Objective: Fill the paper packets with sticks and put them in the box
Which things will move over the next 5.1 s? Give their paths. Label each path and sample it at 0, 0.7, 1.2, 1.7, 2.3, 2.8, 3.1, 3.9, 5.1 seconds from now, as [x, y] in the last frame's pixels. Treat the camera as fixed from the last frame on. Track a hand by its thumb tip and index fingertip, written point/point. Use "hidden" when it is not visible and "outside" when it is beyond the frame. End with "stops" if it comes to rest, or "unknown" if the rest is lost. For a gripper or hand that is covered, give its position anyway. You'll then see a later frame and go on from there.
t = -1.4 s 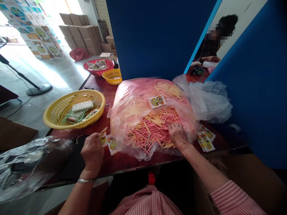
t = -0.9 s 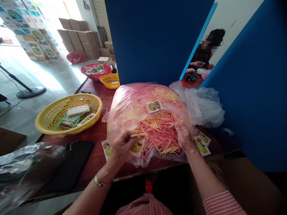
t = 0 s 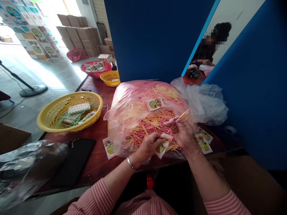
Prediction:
printed paper packet: [163, 146] [164, 142] [164, 140] [164, 139] [164, 138] [165, 138] [161, 138] [159, 128] [160, 136]
bunch of pink and yellow sticks: [183, 117] [174, 122] [169, 126] [167, 128] [164, 129] hidden hidden hidden hidden
left hand: [163, 141]/[162, 142] [163, 137]/[162, 137] [164, 134]/[162, 135] [164, 133]/[162, 134] [163, 133]/[160, 134] [165, 134]/[162, 134] [163, 131]/[161, 131] [161, 125]/[159, 126] [161, 134]/[158, 135]
right hand: [176, 121]/[175, 120] [171, 125]/[168, 125] [172, 123]/[167, 120] [171, 124]/[164, 124] [171, 123]/[167, 121] [173, 124]/[171, 122] [167, 132]/[160, 128] [173, 119]/[170, 115] [172, 122]/[171, 119]

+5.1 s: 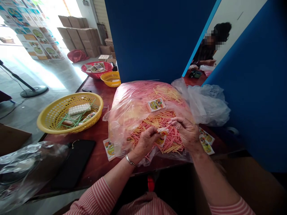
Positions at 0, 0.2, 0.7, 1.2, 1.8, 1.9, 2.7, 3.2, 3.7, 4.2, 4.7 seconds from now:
printed paper packet: [161, 137] [162, 140] [155, 137] [156, 142] [164, 144] [164, 144] [165, 144] [164, 142] [162, 139] [169, 136] [171, 140]
bunch of pink and yellow sticks: hidden hidden hidden [164, 146] [177, 127] [177, 127] [171, 132] [167, 136] hidden hidden hidden
left hand: [162, 135]/[159, 136] [162, 137]/[161, 137] [155, 132]/[154, 133] [157, 139]/[154, 138] [161, 141]/[161, 141] [161, 141]/[161, 141] [165, 139]/[162, 139] [163, 139]/[162, 140] [161, 134]/[160, 137] [170, 143]/[168, 138] [167, 142]/[168, 141]
right hand: [174, 123]/[172, 121] [169, 127]/[167, 123] [169, 143]/[164, 141] [165, 148]/[164, 148] [176, 127]/[181, 119] [175, 127]/[181, 117] [171, 131]/[173, 125] [170, 134]/[166, 133] [170, 135]/[168, 130] [169, 138]/[167, 133] [171, 145]/[172, 137]

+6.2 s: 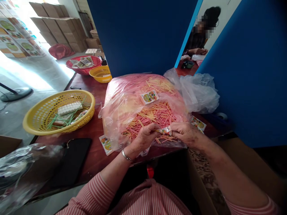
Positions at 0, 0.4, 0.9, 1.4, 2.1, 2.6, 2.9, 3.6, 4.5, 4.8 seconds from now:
printed paper packet: [165, 130] [162, 126] [160, 129] [157, 132] [197, 130] [196, 133] stops
printed paper packet: hidden hidden hidden hidden hidden [107, 145] [108, 146] [106, 144] [149, 145] [149, 143]
left hand: [162, 134]/[161, 133] [163, 133]/[160, 128] [160, 134]/[158, 131] [156, 134]/[156, 131] [139, 143]/[137, 141] [103, 140]/[102, 139] [106, 140]/[100, 139] [99, 138]/[99, 139] [148, 138]/[146, 138] [150, 137]/[147, 136]
right hand: [170, 132]/[172, 138] [171, 124]/[169, 126] [170, 122]/[167, 124] [172, 117]/[168, 113] [196, 126]/[194, 126] [169, 120]/[164, 118] [170, 122]/[167, 122] [166, 124]/[164, 123] [166, 121]/[163, 120] [164, 120]/[161, 119]

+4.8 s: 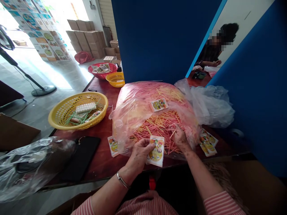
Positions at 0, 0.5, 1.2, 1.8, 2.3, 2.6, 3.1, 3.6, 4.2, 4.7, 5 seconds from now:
printed paper packet: [156, 151] [161, 148] [163, 149] [163, 150] [163, 145] [164, 142] [164, 137] [166, 141] [163, 141] [162, 143] [158, 136]
bunch of pink sticks: [175, 131] [180, 122] [182, 127] [184, 129] [170, 132] [169, 131] [170, 130] [176, 130] [175, 137] [173, 135] hidden
left hand: [157, 145]/[153, 144] [159, 142]/[160, 146] [162, 143]/[162, 146] [162, 144]/[163, 147] [161, 139]/[162, 139] [164, 135]/[163, 136] [163, 132]/[161, 132] [165, 135]/[164, 135] [162, 135]/[162, 139] [165, 139]/[160, 137] [158, 133]/[157, 135]
right hand: [172, 129]/[169, 128] [177, 123]/[176, 123] [176, 130]/[173, 130] [179, 130]/[176, 130] [168, 134]/[163, 132] [172, 132]/[163, 130] [174, 129]/[167, 129] [174, 130]/[173, 126] [176, 136]/[173, 131] [174, 135]/[172, 131] [182, 133]/[179, 129]

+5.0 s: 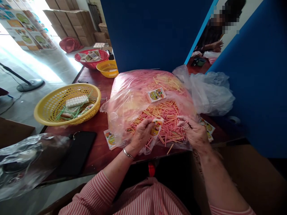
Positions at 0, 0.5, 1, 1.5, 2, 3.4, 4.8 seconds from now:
printed paper packet: [156, 127] [150, 133] [156, 138] [160, 141] [161, 141] [160, 139] [152, 136]
bunch of pink sticks: hidden hidden [175, 129] [171, 125] [165, 128] hidden hidden
left hand: [155, 124]/[155, 126] [152, 130]/[148, 129] [153, 134]/[154, 135] [157, 135]/[158, 137] [159, 136]/[159, 137] [160, 133]/[157, 133] [149, 133]/[147, 133]
right hand: [181, 123]/[177, 119] [166, 143]/[160, 142] [174, 130]/[172, 129] [172, 125]/[175, 119] [166, 128]/[166, 122] [164, 135]/[162, 123] [161, 138]/[160, 139]

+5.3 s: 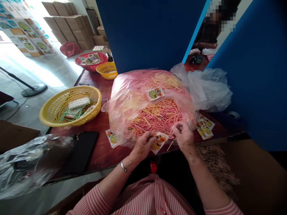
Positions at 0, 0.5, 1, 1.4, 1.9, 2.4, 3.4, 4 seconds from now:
printed paper packet: [159, 142] [162, 142] [170, 137] [172, 141] [204, 131] stops
printed paper packet: [112, 138] [112, 138] [112, 138] [112, 138] [112, 138] [112, 138] [114, 138] [97, 130]
left hand: [156, 138]/[155, 140] [161, 136]/[159, 137] [169, 140]/[170, 139] [171, 140]/[173, 137] [144, 137]/[144, 131] [108, 139]/[106, 138] [111, 134]/[110, 134] [95, 132]/[95, 133]
right hand: [172, 127]/[175, 125] [165, 136]/[164, 127] [170, 142]/[174, 132] [170, 143]/[169, 139] [204, 130]/[204, 129] [176, 131]/[172, 129] [161, 132]/[157, 127] [158, 128]/[156, 128]

